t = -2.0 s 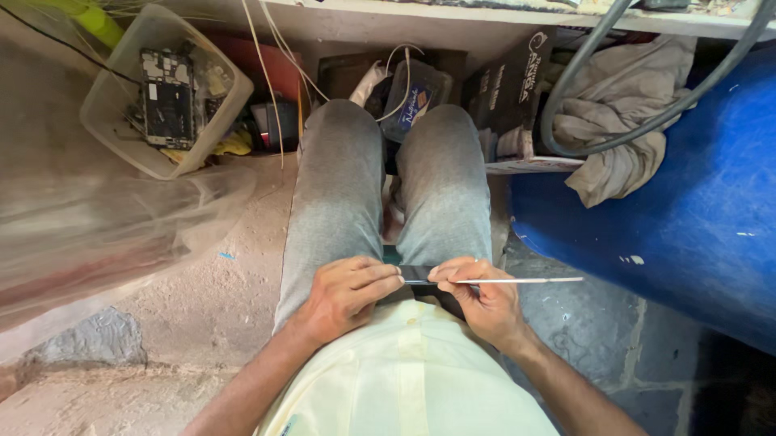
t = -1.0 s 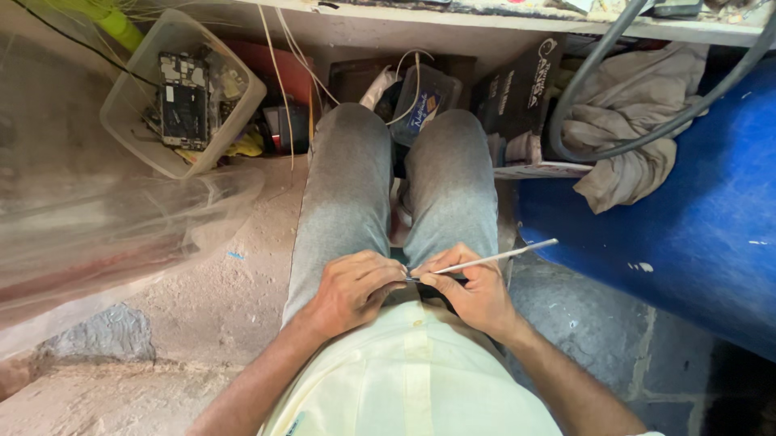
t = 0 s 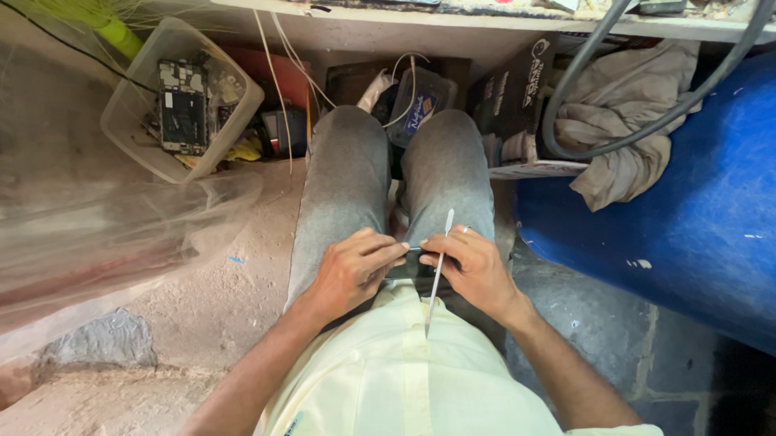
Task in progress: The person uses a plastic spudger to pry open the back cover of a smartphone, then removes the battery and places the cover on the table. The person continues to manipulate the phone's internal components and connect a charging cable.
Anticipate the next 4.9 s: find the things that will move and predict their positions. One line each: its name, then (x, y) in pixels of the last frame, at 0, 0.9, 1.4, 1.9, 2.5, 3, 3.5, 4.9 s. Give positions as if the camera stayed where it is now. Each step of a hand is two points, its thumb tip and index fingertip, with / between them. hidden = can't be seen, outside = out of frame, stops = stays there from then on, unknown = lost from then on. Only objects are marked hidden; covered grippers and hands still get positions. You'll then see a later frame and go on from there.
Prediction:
black smartphone without back cover: (410, 259) (419, 288) (414, 285) (402, 287) (399, 262) (393, 260) (327, 232) (231, 224)
thin silver spudger: (439, 271) (499, 298) (495, 306) (497, 304) (514, 269) (525, 248) outside outside
left hand: (398, 265)/(406, 246) (410, 282)/(406, 277) (387, 278)/(392, 279) (360, 266)/(385, 282) (358, 249)/(374, 254) (385, 241)/(404, 233) (298, 226)/(360, 184) (206, 231)/(254, 176)
right hand: (423, 261)/(427, 245) (442, 275)/(434, 271) (446, 278)/(443, 275) (448, 276)/(444, 271) (454, 245)/(442, 237) (479, 223)/(459, 199) outside/(626, 5) outside

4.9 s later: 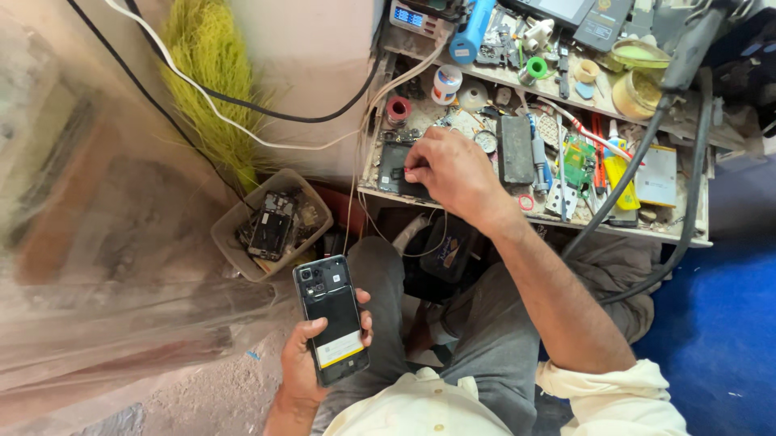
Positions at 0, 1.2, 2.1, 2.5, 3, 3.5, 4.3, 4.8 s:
black smartphone without back cover: (331, 319) (386, 317) (386, 313) (386, 320) (381, 322) (380, 323) (374, 303) (373, 297)
small SIM card tray: (400, 173) (400, 303) (404, 302) (403, 305) (397, 305) (435, 286) (422, 312) (425, 311)
left hand: (318, 320)/(350, 288) (400, 312)/(397, 307) (397, 313)/(393, 311) (397, 315)/(393, 313) (393, 314)/(388, 312) (377, 322)/(350, 275) (395, 334)/(384, 339) (392, 323)/(387, 332)
right hand: (408, 177)/(412, 168) (408, 306)/(407, 307) (407, 309)/(404, 306) (407, 311)/(407, 310) (400, 311)/(394, 299) (435, 290)/(430, 273) (424, 314)/(420, 288) (428, 313)/(424, 287)

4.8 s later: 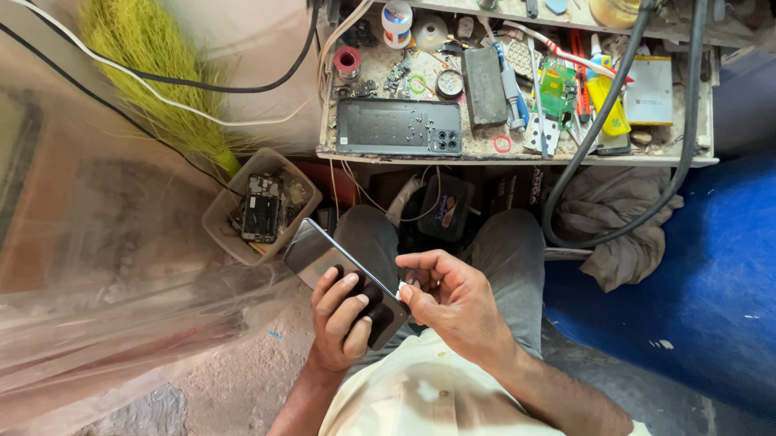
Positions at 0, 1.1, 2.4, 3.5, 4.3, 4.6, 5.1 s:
black smartphone without back cover: (347, 282) (347, 260) (358, 300) (314, 258) (323, 265) (311, 272) (324, 265)
white charging cable: (405, 220) (405, 220) (405, 220) (416, 226) (404, 252) (403, 256) (393, 237)
left hand: (372, 306)/(364, 317) (378, 293)/(373, 296) (371, 308)/(373, 252) (272, 246)/(326, 213) (289, 251)/(321, 221) (297, 269)/(301, 220) (326, 264)/(310, 214)
right hand: (404, 291)/(398, 264) (400, 291)/(398, 273) (400, 302)/(388, 307) (423, 236)/(416, 241) (396, 304)/(391, 300) (393, 311)/(394, 309) (395, 325)/(401, 276)

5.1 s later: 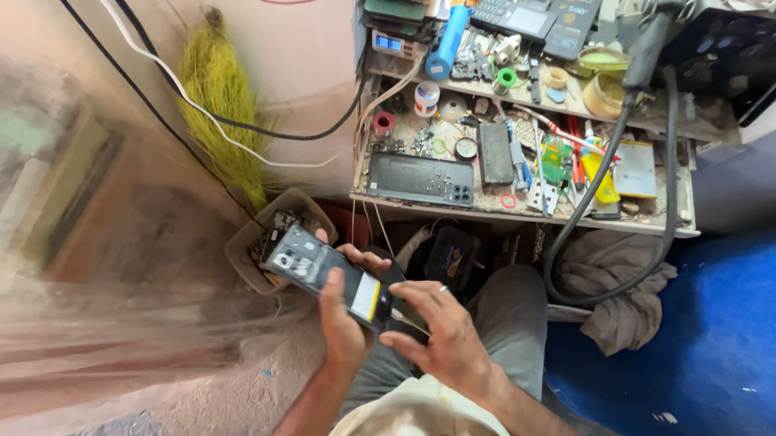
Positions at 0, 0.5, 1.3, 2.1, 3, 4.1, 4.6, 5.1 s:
black smartphone without back cover: (333, 277) (464, 176) outside (412, 268) (383, 274) (368, 256) (366, 259) (365, 264)
white charging cable: (395, 263) (418, 316) (454, 269) (434, 356) (382, 233) (415, 346) (417, 343) (416, 349)
left hand: (336, 274)/(327, 235) (438, 353)/(407, 317) (563, 424)/(574, 414) (396, 284)/(404, 272) (412, 286)/(376, 249) (389, 306)/(390, 295) (385, 308)/(390, 302) (375, 303)/(377, 277)
right hand: (389, 336)/(399, 289) (473, 215)/(469, 205) outside (429, 294)/(414, 282) (411, 311)/(412, 294) (410, 290)/(406, 288) (404, 294)/(399, 291) (403, 302)/(397, 298)

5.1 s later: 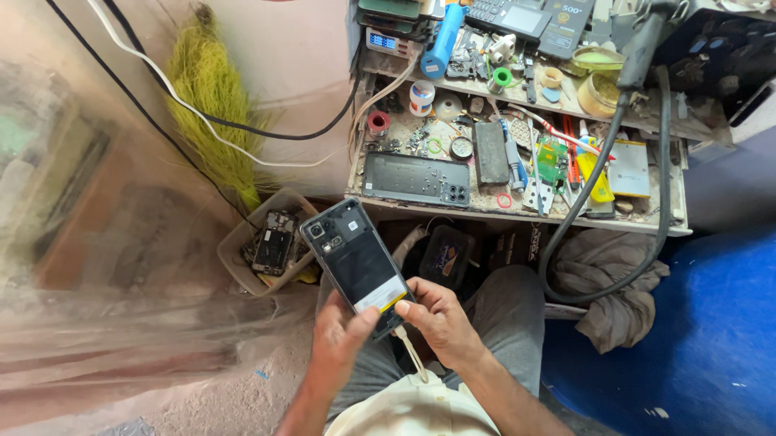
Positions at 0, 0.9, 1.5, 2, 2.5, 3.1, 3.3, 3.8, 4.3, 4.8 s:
black smartphone without back cover: (360, 268) (341, 276) (335, 268) (324, 274) (297, 267) (308, 274) (304, 277) (302, 280) (291, 277) (301, 277)
white charging cable: (413, 355) (403, 356) (390, 324) (390, 321) (382, 296) (422, 274) (411, 286) (413, 282) (417, 270) (417, 281)
left hand: (371, 307)/(373, 281) (314, 272)/(350, 235) (286, 268)/(340, 221) (272, 271)/(318, 227) (243, 260)/(299, 219) (263, 263)/(308, 230) (269, 270)/(302, 232) (284, 278)/(295, 234) (276, 284)/(286, 225) (285, 285)/(297, 222)
right hand: (399, 306)/(392, 303) (389, 313)/(392, 293) (378, 341)/(395, 313) (387, 339)/(398, 338) (409, 323)/(405, 316) (374, 322)/(383, 317) (375, 323)/(380, 317) (374, 324)/(376, 313) (406, 311)/(427, 319) (419, 305)/(432, 308)

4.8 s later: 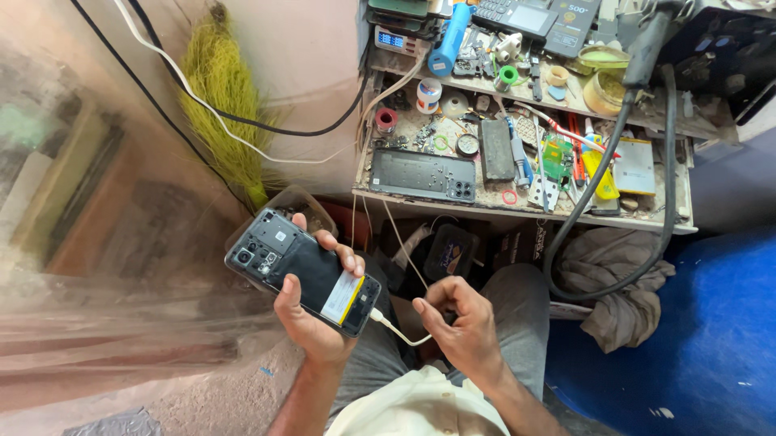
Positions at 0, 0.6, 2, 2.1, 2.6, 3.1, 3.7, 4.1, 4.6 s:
black smartphone without back cover: (303, 271) (357, 276) (357, 284) (357, 285) (377, 279) (384, 294) (386, 295) (383, 292) (345, 279)
white charging cable: (418, 276) (412, 357) (411, 360) (411, 360) (439, 367) (422, 374) (422, 375) (427, 381) (420, 380)
left hand: (287, 279)/(300, 217) (338, 271)/(369, 220) (351, 257)/(353, 248) (352, 258)/(354, 248) (357, 267)/(364, 252) (366, 275)/(373, 264) (366, 274)/(374, 262) (363, 273)/(370, 263) (338, 276)/(348, 228)
right hand: (420, 301)/(433, 304) (405, 300)/(393, 298) (402, 312)/(394, 310) (401, 312)/(394, 312) (406, 278)/(399, 269) (391, 263)/(386, 263) (395, 259)/(396, 264) (395, 258)/(391, 263) (394, 289)/(379, 291)

